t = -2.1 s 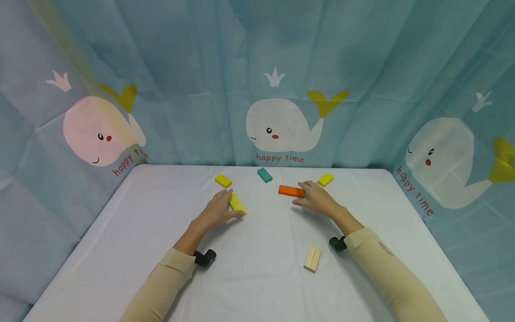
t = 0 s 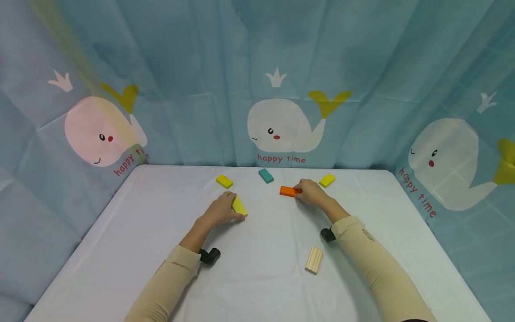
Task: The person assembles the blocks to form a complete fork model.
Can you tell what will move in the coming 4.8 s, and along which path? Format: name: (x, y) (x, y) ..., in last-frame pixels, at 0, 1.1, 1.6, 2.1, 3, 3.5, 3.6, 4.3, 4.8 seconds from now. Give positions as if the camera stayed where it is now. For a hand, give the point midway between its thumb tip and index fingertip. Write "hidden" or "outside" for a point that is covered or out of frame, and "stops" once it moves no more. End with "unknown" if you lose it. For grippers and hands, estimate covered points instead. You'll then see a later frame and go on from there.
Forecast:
long yellow block: (239, 206) (247, 207) (253, 209) (258, 212) (271, 217) (275, 221) stops
left hand: (235, 207) (243, 208) (251, 209) (257, 212) (270, 219) (275, 223) stops

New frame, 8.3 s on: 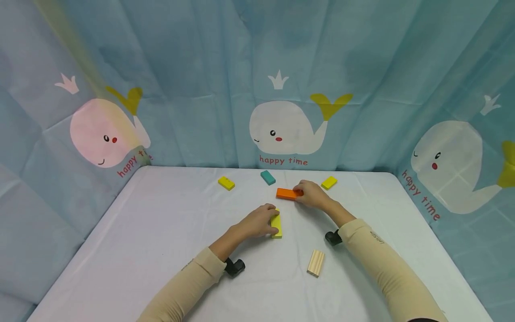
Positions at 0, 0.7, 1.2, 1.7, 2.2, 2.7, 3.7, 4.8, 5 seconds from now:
long orange block: (289, 194) (282, 196) (278, 198) (274, 200) (275, 203) stops
right hand: (289, 196) (282, 198) (277, 199) (274, 203) (273, 206) stops

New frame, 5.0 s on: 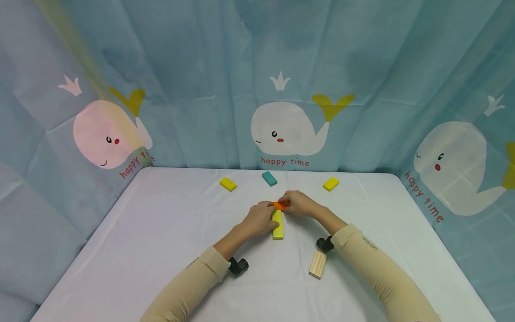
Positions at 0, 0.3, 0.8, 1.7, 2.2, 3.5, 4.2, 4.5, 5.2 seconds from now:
right hand: (276, 208) (279, 209) (295, 213) (306, 243) (307, 261) (311, 270) stops

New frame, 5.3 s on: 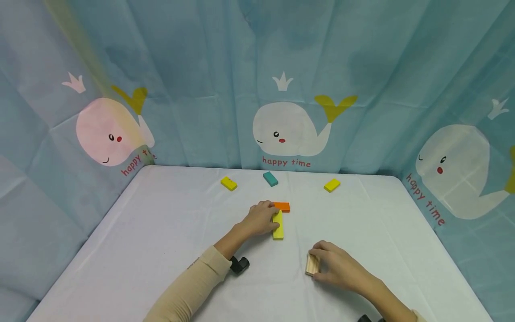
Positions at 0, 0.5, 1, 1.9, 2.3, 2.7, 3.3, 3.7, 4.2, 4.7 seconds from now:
natural wood block: (312, 264) (306, 252) (297, 249) (285, 250) (283, 250) stops
right hand: (308, 268) (300, 257) (290, 254) (278, 254) (277, 255) stops

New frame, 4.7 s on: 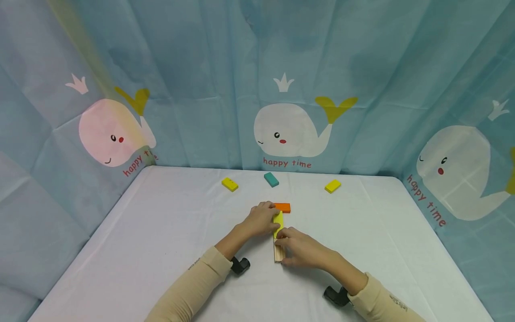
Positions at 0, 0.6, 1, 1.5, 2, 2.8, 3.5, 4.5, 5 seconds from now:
left hand: (275, 220) (275, 220) (275, 220) (274, 220) (275, 223) (278, 232) stops
right hand: (274, 256) (274, 256) (274, 256) (274, 255) (283, 237) (302, 210) (317, 190) (327, 186) (327, 185)

